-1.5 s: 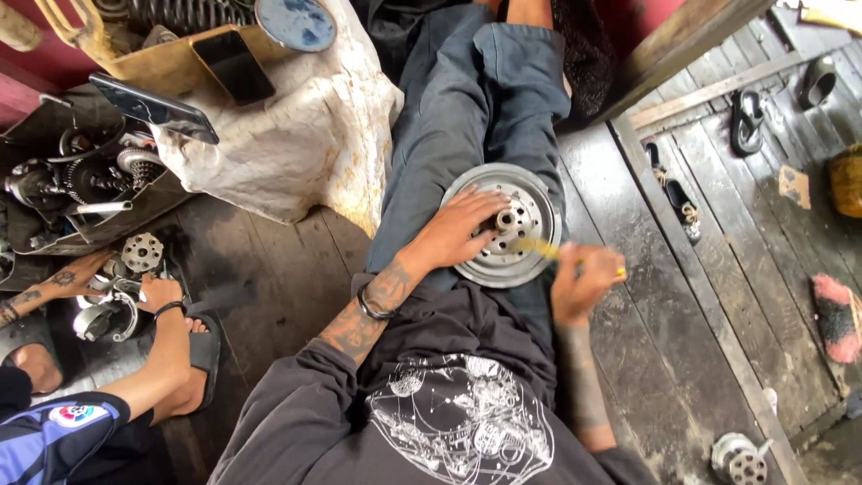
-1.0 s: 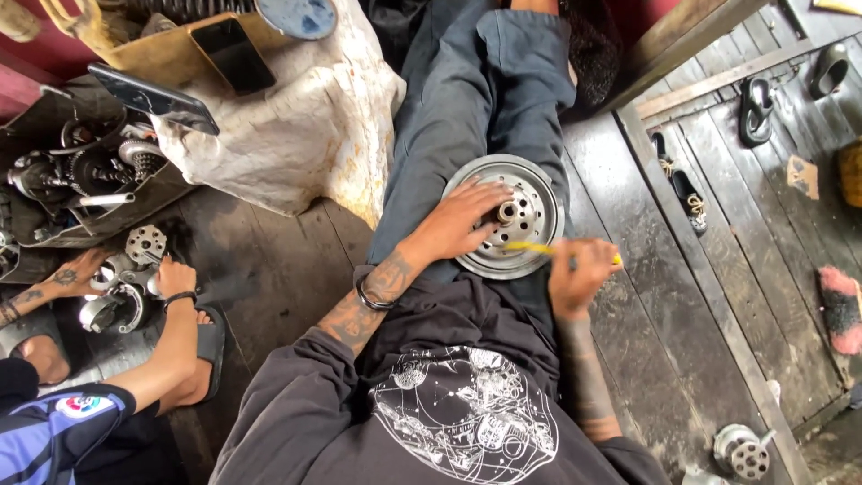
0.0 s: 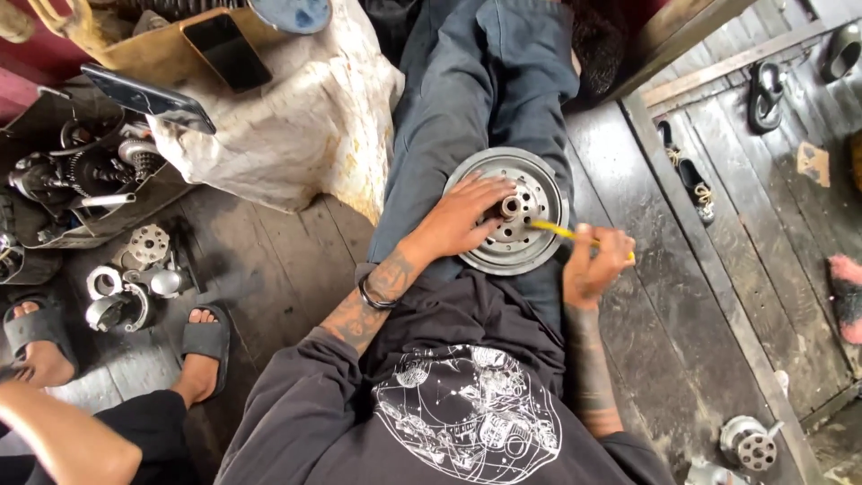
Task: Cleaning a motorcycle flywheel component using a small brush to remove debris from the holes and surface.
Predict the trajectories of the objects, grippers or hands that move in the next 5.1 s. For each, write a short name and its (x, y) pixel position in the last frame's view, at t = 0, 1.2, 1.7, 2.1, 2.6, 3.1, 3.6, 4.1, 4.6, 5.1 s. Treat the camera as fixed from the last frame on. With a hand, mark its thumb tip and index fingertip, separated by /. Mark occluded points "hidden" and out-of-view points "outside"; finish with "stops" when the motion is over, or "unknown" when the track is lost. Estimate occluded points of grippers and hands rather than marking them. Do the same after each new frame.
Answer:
small yellow brush: (579, 238) (561, 249) (568, 246) (554, 256) (578, 240) (563, 246) (559, 252) (581, 238) (552, 254) (567, 245)
right hand: (585, 225)/(588, 235) (555, 236)/(561, 249) (568, 235)/(571, 245) (538, 246)/(553, 255) (582, 229)/(586, 240) (559, 232)/(560, 243) (548, 242)/(554, 250) (583, 225)/(586, 237) (538, 244)/(550, 256) (563, 232)/(567, 243)

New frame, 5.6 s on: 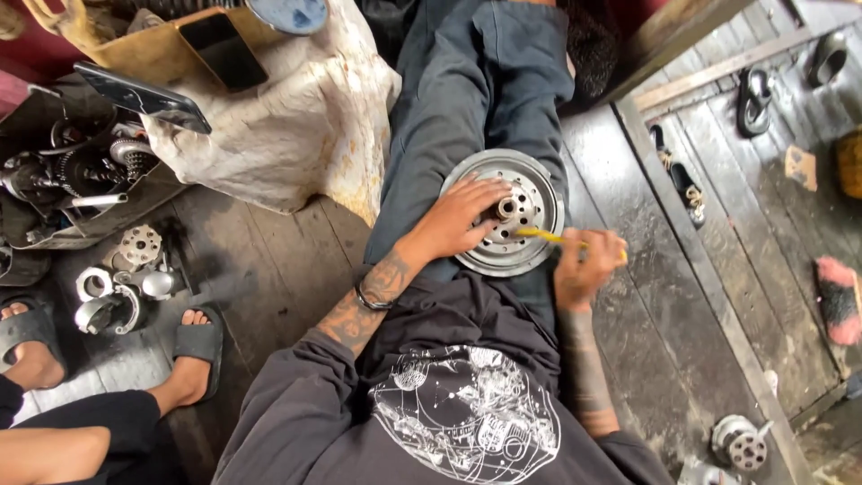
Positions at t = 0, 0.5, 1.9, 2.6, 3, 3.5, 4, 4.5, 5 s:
small yellow brush: (571, 241) (546, 257) (569, 244) (580, 239) (577, 241) (555, 251) (581, 240) (549, 255) (577, 240)
right hand: (570, 229)/(575, 240) (532, 249)/(547, 256) (570, 230)/(572, 239) (586, 224)/(587, 234) (582, 227)/(583, 237) (543, 237)/(552, 251) (585, 225)/(586, 236) (536, 241)/(548, 252) (583, 228)/(585, 238)

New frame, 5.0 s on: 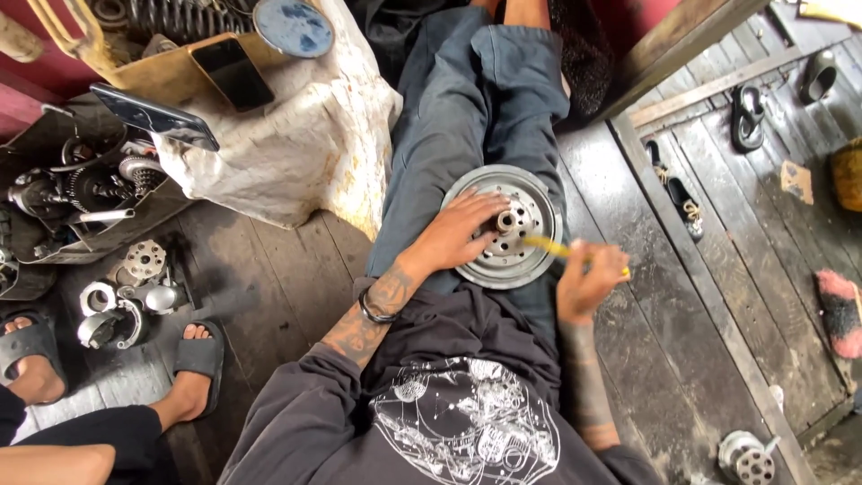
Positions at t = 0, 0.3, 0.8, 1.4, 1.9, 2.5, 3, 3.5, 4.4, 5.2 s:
small yellow brush: (574, 253) (578, 254) (549, 267) (546, 269) (578, 251) (575, 252) (548, 268) (579, 251) (563, 260) (585, 256)
left hand: (497, 237)/(508, 208) (496, 237)/(507, 210) (496, 236)/(508, 209) (497, 237)/(506, 209) (497, 236)/(510, 208) (497, 237)/(507, 208) (497, 235)/(508, 208) (497, 237)/(508, 209) (497, 237)/(509, 208) (510, 236)/(527, 211)
right hand: (580, 241)/(581, 252) (582, 238)/(583, 250) (538, 255)/(545, 264) (534, 255)/(547, 267) (587, 237)/(584, 250) (579, 236)/(582, 248) (536, 254)/(547, 265) (586, 236)/(585, 247) (563, 243)/(566, 256) (587, 240)/(591, 256)

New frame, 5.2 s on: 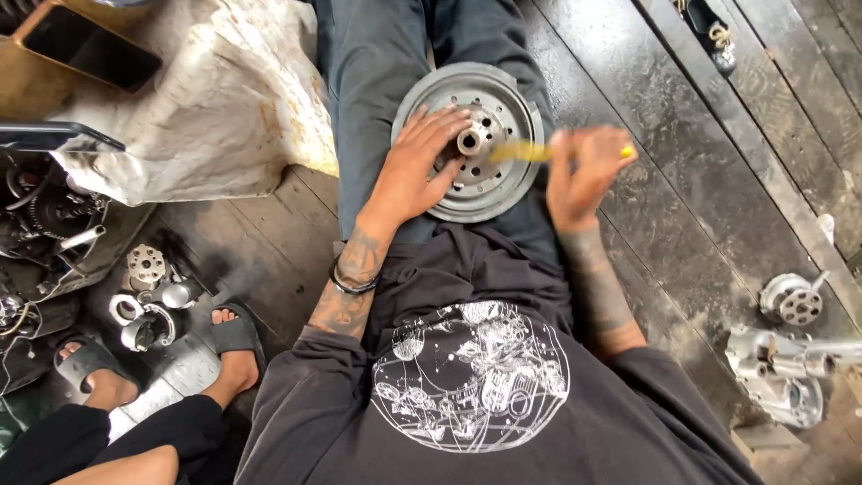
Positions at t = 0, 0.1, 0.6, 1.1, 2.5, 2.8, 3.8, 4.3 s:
small yellow brush: (562, 152) (536, 172) (556, 144) (541, 159) (553, 145) (558, 141) (560, 143) (530, 169)
left hand: (463, 158)/(474, 122) (461, 159)/(472, 123) (458, 159)/(463, 121) (453, 158)/(461, 120) (448, 158)/(455, 122) stops
right hand: (561, 132)/(570, 150) (517, 152)/(535, 166) (560, 123)/(567, 129) (539, 133)/(545, 145) (562, 125)/(564, 139) (556, 126)/(559, 140) (568, 121)/(569, 132) (519, 150)/(530, 162)

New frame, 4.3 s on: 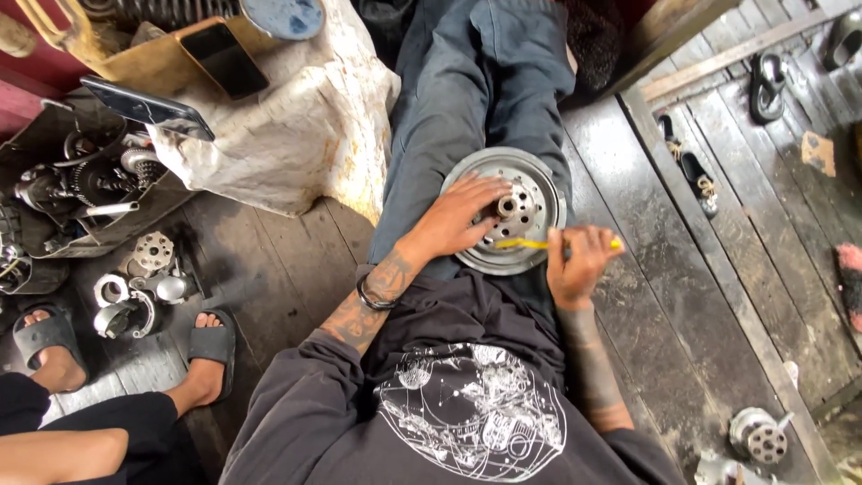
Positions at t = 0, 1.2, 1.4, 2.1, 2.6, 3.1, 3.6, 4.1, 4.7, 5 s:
small yellow brush: (558, 245) (576, 236) (588, 229) (587, 230) (558, 242) (587, 228) (566, 238) (563, 243) (585, 228) (586, 225)
right hand: (552, 228)/(559, 240) (580, 221)/(584, 231) (588, 214)/(587, 225) (594, 212)/(592, 224) (549, 224)/(556, 236) (588, 213)/(588, 224) (564, 220)/(566, 230) (567, 221)/(572, 235) (593, 210)/(593, 219) (593, 209)/(592, 221)

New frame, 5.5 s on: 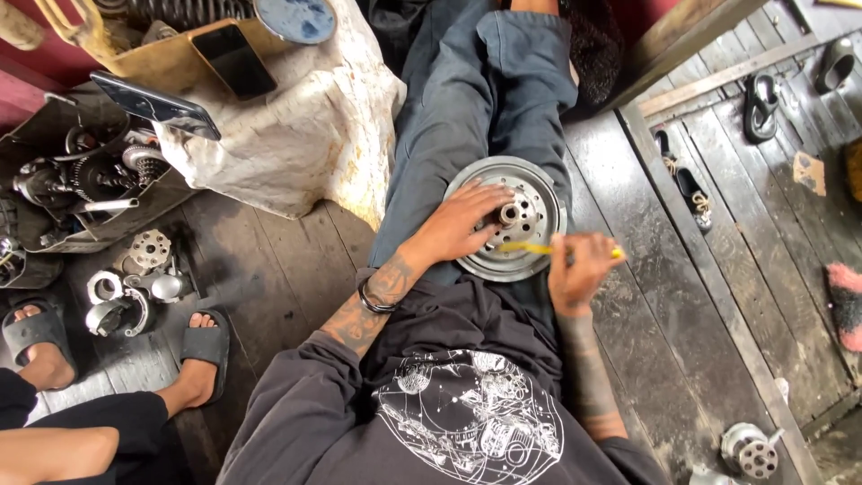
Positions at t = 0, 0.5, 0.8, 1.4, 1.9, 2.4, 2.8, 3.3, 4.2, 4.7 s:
small yellow brush: (560, 251) (582, 240) (587, 238) (588, 228) (557, 242) (556, 245) (585, 238) (563, 247) (588, 242) (579, 245)
right hand: (557, 232)/(562, 244) (584, 223)/(585, 234) (594, 222)/(594, 232) (590, 208)/(594, 218) (548, 223)/(554, 234) (539, 226)/(553, 248) (577, 215)/(586, 235) (551, 223)/(562, 246) (584, 218)/(585, 243) (579, 220)/(581, 247)

